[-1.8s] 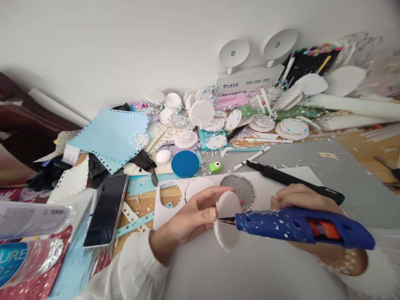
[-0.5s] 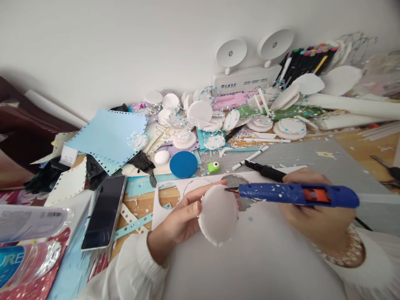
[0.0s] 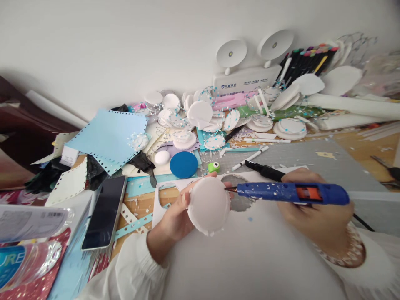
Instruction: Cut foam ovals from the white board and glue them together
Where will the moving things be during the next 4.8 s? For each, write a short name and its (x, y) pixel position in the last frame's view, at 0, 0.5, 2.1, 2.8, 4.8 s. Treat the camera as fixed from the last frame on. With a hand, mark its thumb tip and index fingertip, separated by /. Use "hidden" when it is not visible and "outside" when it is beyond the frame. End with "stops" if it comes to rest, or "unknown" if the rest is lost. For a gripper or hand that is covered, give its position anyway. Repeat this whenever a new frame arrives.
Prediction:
blue hot glue gun: (294, 193) (289, 195) (290, 224) (289, 246) (298, 230)
white foam oval: (209, 205) (206, 200) (206, 195) (200, 188) (221, 211)
left hand: (186, 194)/(215, 176) (184, 187)/(211, 172) (185, 181)/(207, 167) (178, 173)/(201, 165) (213, 212)/(224, 183)
right hand: (279, 188)/(286, 190) (277, 191)/(284, 193) (259, 205)/(268, 206) (264, 205)/(265, 212) (274, 211)/(270, 221)

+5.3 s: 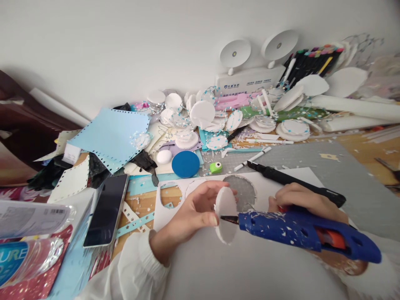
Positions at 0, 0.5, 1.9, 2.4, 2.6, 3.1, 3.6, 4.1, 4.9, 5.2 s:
blue hot glue gun: (309, 232) (309, 231) (367, 170) (369, 175) stops
white foam oval: (226, 215) (225, 214) (167, 173) (171, 185) (168, 183) (173, 185) (194, 208) (211, 221) (210, 229) (209, 231)
white foam oval: (197, 183) (197, 183) (197, 183) (197, 183) (197, 183) (228, 185) (247, 212) (233, 227) (221, 226) (222, 228)
left hand: (218, 220)/(228, 186) (217, 218)/(228, 185) (140, 164)/(169, 157) (145, 167)/(175, 164) (141, 167)/(171, 161) (149, 170)/(180, 162) (170, 187)/(204, 176) (198, 203)/(218, 190) (206, 210)/(220, 193) (205, 218)/(221, 194)
right hand: (273, 199)/(268, 216) (268, 200)/(272, 214) (349, 175)/(358, 170) (319, 239)/(309, 222) (227, 226)/(220, 197) (226, 205)/(228, 171) (243, 245)/(254, 177) (233, 261)/(238, 201) (224, 259)/(218, 210) (226, 268)/(221, 203)

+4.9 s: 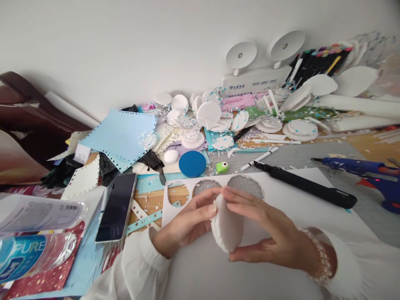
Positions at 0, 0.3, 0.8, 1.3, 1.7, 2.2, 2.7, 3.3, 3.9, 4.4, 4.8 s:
white foam oval: (219, 224) (219, 226) (220, 203) (224, 212) (224, 212) (232, 215) (232, 220) (228, 215) (230, 220) (231, 213) (233, 219)
white foam oval: (229, 223) (229, 225) (220, 197) (225, 206) (224, 207) (233, 211) (233, 215) (228, 210) (230, 214) (232, 207) (234, 214)
left hand: (216, 206)/(228, 190) (215, 213)/(229, 191) (218, 216)/(222, 189) (225, 221)/(228, 215) (223, 220)/(231, 213) (226, 221)/(231, 209) (233, 231)/(239, 219) (230, 225)/(235, 211) (235, 233)/(233, 228) (230, 225)/(230, 212) (234, 230)/(234, 225)
right hand: (233, 254)/(228, 206) (236, 263)/(231, 199) (237, 210)/(234, 205) (245, 217)/(245, 215) (246, 216)/(248, 217) (247, 222)/(242, 212) (242, 225)/(239, 218) (245, 214)/(241, 206) (244, 219)/(242, 215) (241, 216)/(242, 212) (244, 223)/(243, 220)

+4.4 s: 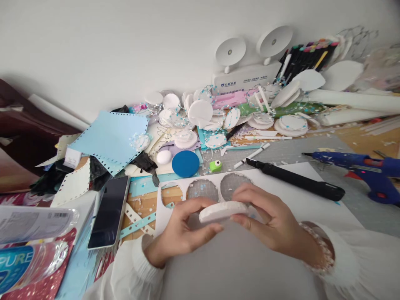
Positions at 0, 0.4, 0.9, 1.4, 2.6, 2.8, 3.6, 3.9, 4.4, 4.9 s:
white foam oval: (223, 213) (225, 219) (219, 214) (222, 220) (229, 222) (229, 223) (232, 244) (233, 246) (241, 247) (232, 251)
white foam oval: (223, 208) (225, 214) (218, 208) (222, 216) (231, 216) (230, 217) (234, 237) (234, 238) (241, 243) (233, 243)
left hand: (221, 226)/(222, 212) (226, 230)/(226, 226) (221, 225)/(214, 214) (225, 231)/(231, 211) (219, 218)/(219, 203) (220, 221)/(211, 212) (230, 248)/(231, 244) (231, 252)/(233, 246) (229, 251)/(232, 245) (230, 253)/(211, 255)
right hand: (233, 216)/(234, 212) (236, 223)/(234, 221) (235, 220)/(231, 212) (238, 221)/(232, 217) (242, 230)/(262, 245) (243, 231)/(261, 242) (246, 252)/(253, 262) (245, 256)/(254, 265) (244, 225)/(266, 241) unknown

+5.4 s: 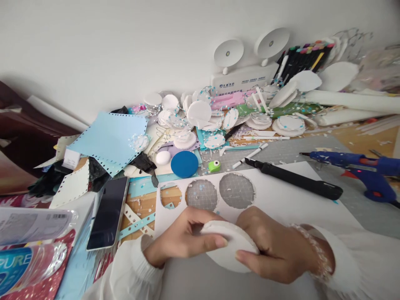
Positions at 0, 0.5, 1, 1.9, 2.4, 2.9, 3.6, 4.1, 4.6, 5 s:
white foam oval: (230, 247) (236, 253) (230, 234) (231, 226) (220, 238) (200, 221) (206, 211) (210, 212) (208, 211) (209, 215)
white foam oval: (231, 241) (237, 247) (230, 229) (231, 222) (218, 236) (199, 220) (210, 211) (213, 212) (211, 211) (212, 215)
black utility knife: (294, 179) (294, 179) (294, 179) (294, 179) (294, 179) (288, 181) (240, 211) (238, 219) (238, 218) (236, 216)
left hand: (225, 244)/(229, 243) (232, 273)/(242, 256) (222, 233)/(225, 237) (226, 241)/(238, 228) (201, 243)/(232, 208) (181, 232)/(204, 179) (227, 249)/(212, 185) (232, 261)/(213, 187) (230, 270)/(210, 191) (232, 272)/(210, 192)
right hand: (239, 260)/(264, 257) (247, 268)/(265, 276) (240, 233)/(261, 246) (240, 228)/(241, 227) (239, 190)/(225, 187) (272, 176)/(268, 167) (235, 216)/(232, 204) (231, 234)/(229, 218) (230, 232)/(228, 214) (229, 229)/(228, 213)

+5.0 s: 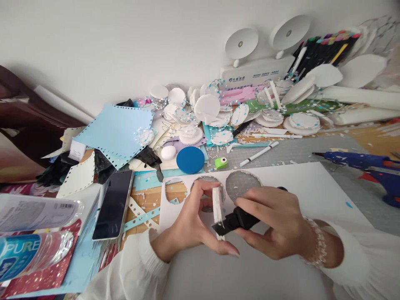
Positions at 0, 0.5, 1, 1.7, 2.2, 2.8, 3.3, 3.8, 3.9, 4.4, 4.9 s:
white foam oval: (216, 212) (217, 213) (218, 214) (217, 210) (222, 214) (213, 201) (213, 206) (223, 207) stops
white foam oval: (219, 212) (220, 213) (221, 214) (221, 210) (226, 214) (214, 202) (213, 207) (227, 207) stops
black utility knife: (249, 214) (246, 216) (247, 214) (254, 205) (266, 190) (259, 202) (255, 206) (253, 216) (253, 215) (252, 213) (250, 206)
left hand: (241, 271)/(218, 189) (243, 270)/(220, 189) (242, 265)/(223, 189) (237, 255)/(225, 182) (237, 254)/(233, 187) (202, 204)/(217, 172) (196, 200)/(229, 180) (234, 250)/(230, 183) (234, 255)/(231, 184) (231, 258)/(230, 185) (232, 249)/(230, 184)
right hand: (238, 227)/(237, 211) (237, 226)/(236, 212) (238, 224)/(236, 209) (244, 210)/(242, 196) (254, 183)/(251, 180) (245, 207)/(252, 201) (246, 210)/(247, 204) (244, 226)/(241, 209) (243, 226)/(241, 209) (243, 220)/(243, 205) (239, 216)/(239, 201)

